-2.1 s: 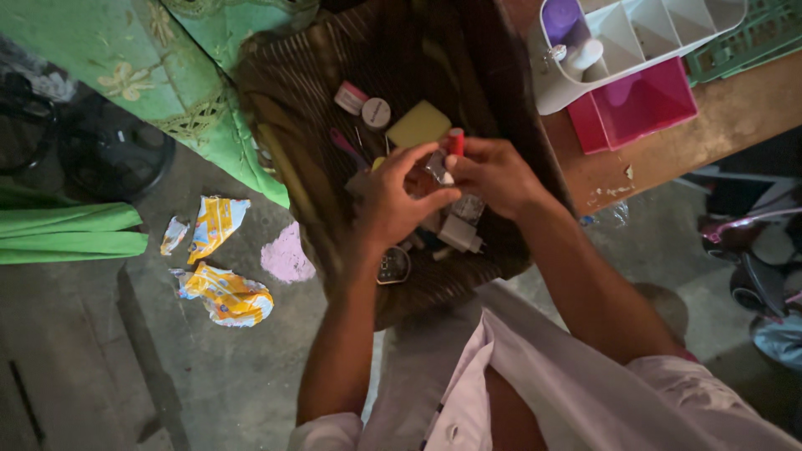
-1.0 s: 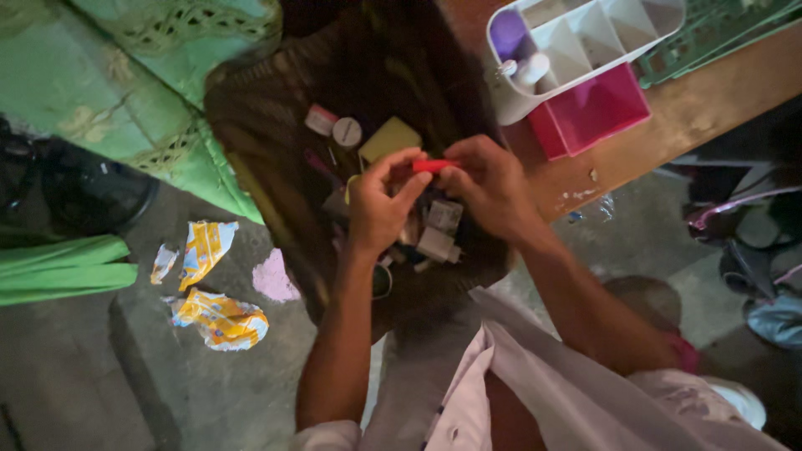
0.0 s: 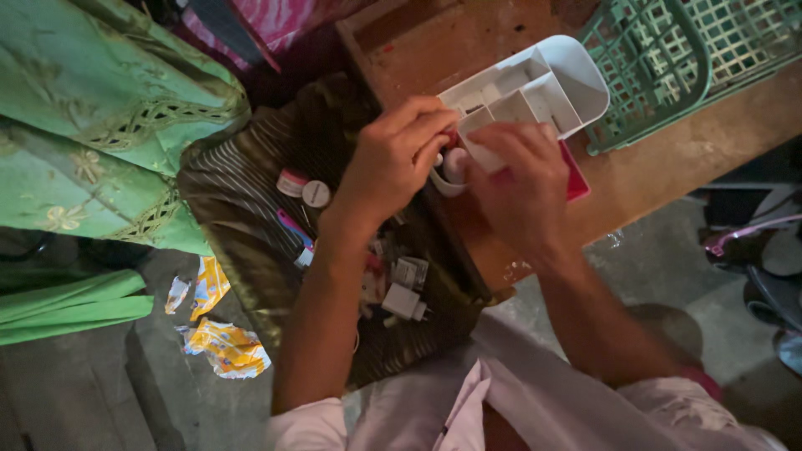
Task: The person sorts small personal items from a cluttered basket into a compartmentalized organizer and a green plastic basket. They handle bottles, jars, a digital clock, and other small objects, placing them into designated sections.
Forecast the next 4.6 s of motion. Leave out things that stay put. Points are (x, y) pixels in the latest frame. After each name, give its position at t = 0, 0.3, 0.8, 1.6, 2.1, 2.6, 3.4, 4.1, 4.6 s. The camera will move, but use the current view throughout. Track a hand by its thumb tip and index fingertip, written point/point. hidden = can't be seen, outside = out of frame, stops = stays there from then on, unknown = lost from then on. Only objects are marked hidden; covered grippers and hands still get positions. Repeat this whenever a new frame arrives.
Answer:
small red tube: (451, 135) (449, 136) hidden hidden hidden hidden (429, 163) stops
left hand: (447, 141)/(456, 114) (440, 143)/(451, 116) (445, 143)/(447, 113) (423, 167)/(428, 154) (423, 158)/(422, 145) (418, 151)/(417, 138) (421, 156)/(422, 141) (409, 181)/(429, 140) (381, 212)/(393, 167)
right hand: (463, 160)/(472, 137) (452, 168)/(458, 149) (461, 159)/(469, 121) (450, 185)/(453, 167) (437, 177)/(446, 163) (427, 166)/(434, 159) (437, 171)/(447, 167) (465, 164)/(458, 161) (512, 179)/(501, 163)

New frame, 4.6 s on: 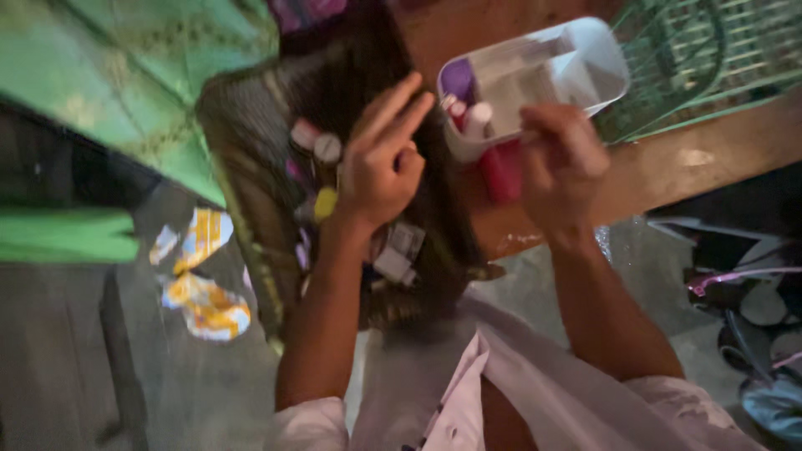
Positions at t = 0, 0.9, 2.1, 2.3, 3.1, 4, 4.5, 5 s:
clear pinkish bottle: hidden hidden hidden hidden (360, 208) (396, 191) (501, 146) outside
white sachet with red print: (367, 233) (367, 233) (332, 223) (328, 222) (308, 219) stops
left hand: (403, 144)/(426, 96) (304, 267)/(300, 253) (297, 217)/(297, 208) (312, 219)/(301, 198) (348, 221)/(346, 197) (391, 209)/(398, 181) (494, 173)/(491, 144) (640, 21)/outside
right hand: (535, 138)/(529, 117) (363, 293)/(348, 289) (386, 225)/(387, 222) (368, 199)/(382, 187) (367, 207)/(366, 180) (404, 197)/(409, 166) (504, 167)/(521, 122) (614, 128)/(636, 100)

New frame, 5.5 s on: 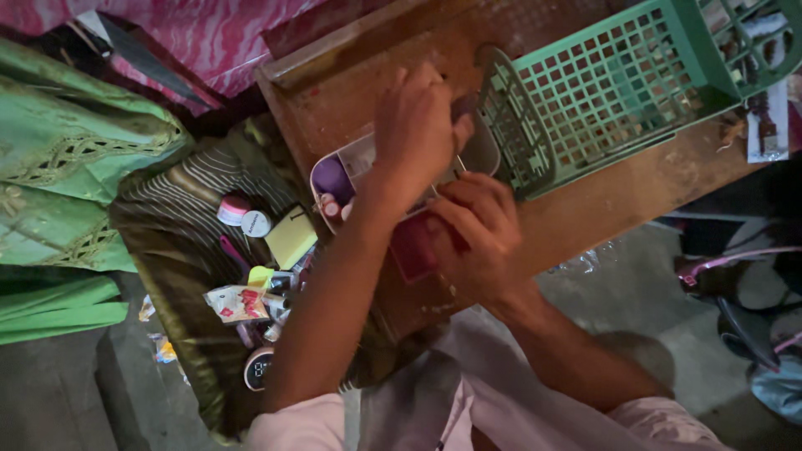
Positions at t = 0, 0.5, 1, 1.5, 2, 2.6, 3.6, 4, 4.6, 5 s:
round pink digital clock: (261, 370) (261, 370) (261, 370) (261, 370) (261, 370) (261, 370) (261, 370) (261, 370) (266, 361) (223, 291)
white sachet with red print: (238, 303) (238, 303) (238, 303) (238, 303) (238, 303) (253, 294) (244, 255) stops
left hand: (467, 118)/(462, 93) (465, 120)/(456, 106) (461, 123)/(458, 98) (460, 117)/(454, 84) (233, 238)/(215, 232) (212, 312)/(200, 299) (231, 305)/(236, 294) (231, 316)/(240, 300) (262, 370)/(261, 341) (223, 309)/(205, 274)
right hand: (438, 219)/(435, 201) (439, 214)/(438, 201) (441, 217)/(440, 205) (437, 219)/(436, 209) (346, 287)/(334, 282) (269, 317)/(270, 308) (264, 327)/(258, 311) (268, 337)/(275, 324) (281, 324)/(268, 315) (275, 339)/(264, 326)

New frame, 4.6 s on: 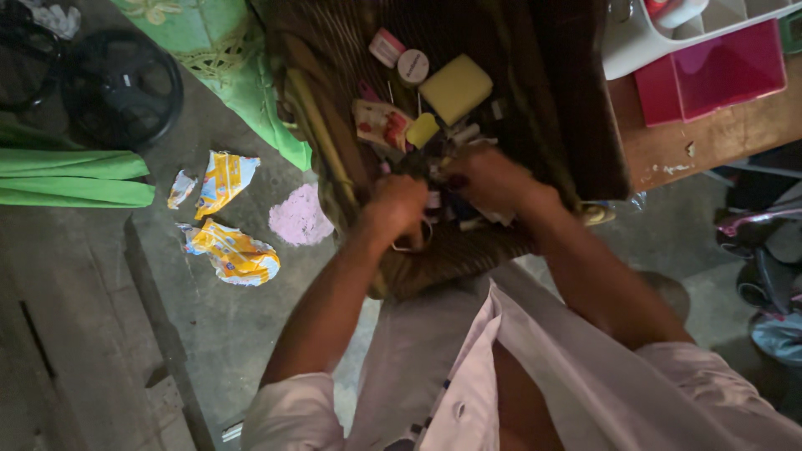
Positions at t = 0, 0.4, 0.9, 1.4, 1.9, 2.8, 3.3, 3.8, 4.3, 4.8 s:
round pink digital clock: (411, 234) (399, 138) (399, 124) (380, 125) stops
dark bottle with lavender cap: hidden hidden (464, 132) (597, 91) outside outside outside stops
yellow rectangular case: (455, 89) (455, 89) (455, 89) (455, 89) (455, 89) (455, 89) (455, 89) (469, 93) (450, 78) (455, 105)
left hand: (414, 239)/(411, 210) (404, 155)/(391, 110) (399, 127)/(389, 102) (676, 98)/(676, 42) outside outside outside (480, 116)/(467, 83) (421, 97)/(420, 82) (439, 156)/(446, 160)
right hand: (457, 190)/(443, 178) (437, 208)/(427, 192) (475, 157)/(471, 133) (602, 119)/(640, 75) outside outside outside (497, 160)/(487, 153) (465, 181)/(477, 150) (478, 162)/(468, 156)

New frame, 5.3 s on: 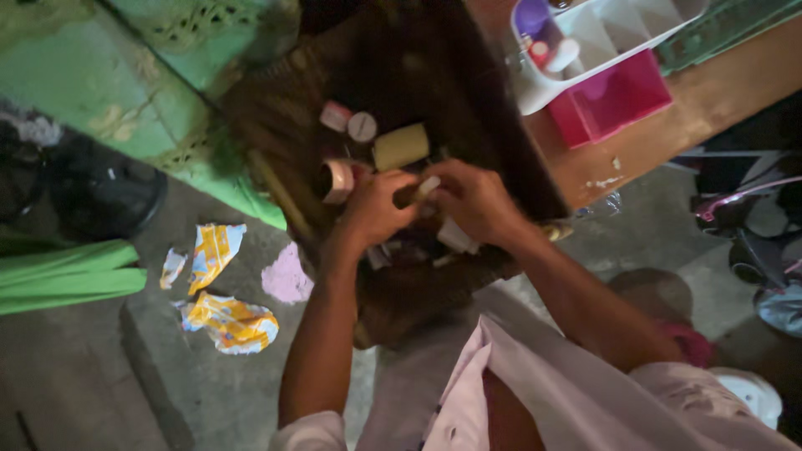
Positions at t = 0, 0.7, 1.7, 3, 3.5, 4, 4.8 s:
small yellowish bottle with white cap: (425, 189) outside outside stops
left hand: (423, 202)/(420, 178) (625, 16)/outside outside (398, 244)/(389, 233) (388, 237)/(389, 236) (435, 255)/(433, 252) (417, 230)/(415, 225)
right hand: (437, 198)/(431, 176) outside outside (433, 223)/(435, 216) (441, 250)/(426, 242) (468, 198)/(455, 192) (457, 227)/(439, 199)

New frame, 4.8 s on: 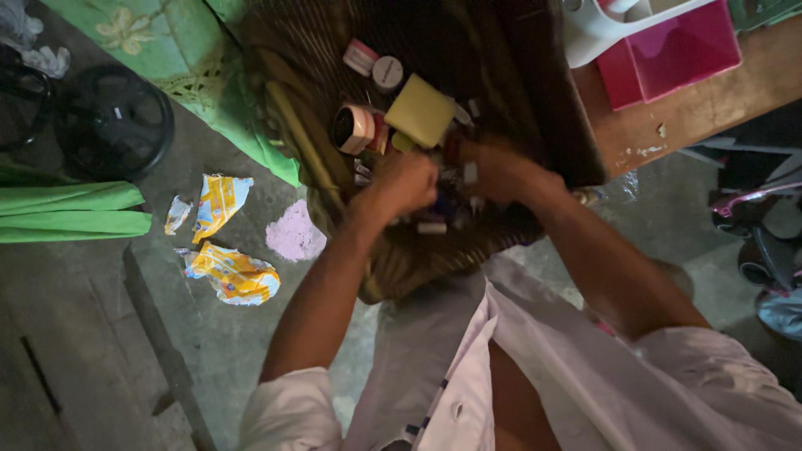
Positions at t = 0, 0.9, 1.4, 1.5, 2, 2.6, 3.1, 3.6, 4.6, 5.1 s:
round pink digital clock: (353, 129) (353, 129) (353, 129) (353, 129) (353, 129) (353, 129) (353, 129) hidden hidden (368, 95)
small bottle with green cap: hidden (484, 134) outside outside outside outside outside outside hidden hidden
yellow rectangular case: (420, 110) (420, 110) (420, 110) (420, 110) (420, 110) (420, 110) (420, 110) (420, 110) (431, 198) (435, 206)
left hand: (428, 191)/(426, 186) (499, 106)/(482, 87) outside outside outside outside outside outside (380, 130)/(359, 106) (376, 102)/(366, 69)
right hand: (471, 192)/(455, 161) (508, 134)/(518, 119) outside outside outside outside outside (509, 138)/(494, 109) (431, 191)/(436, 170) (399, 157)/(401, 124)

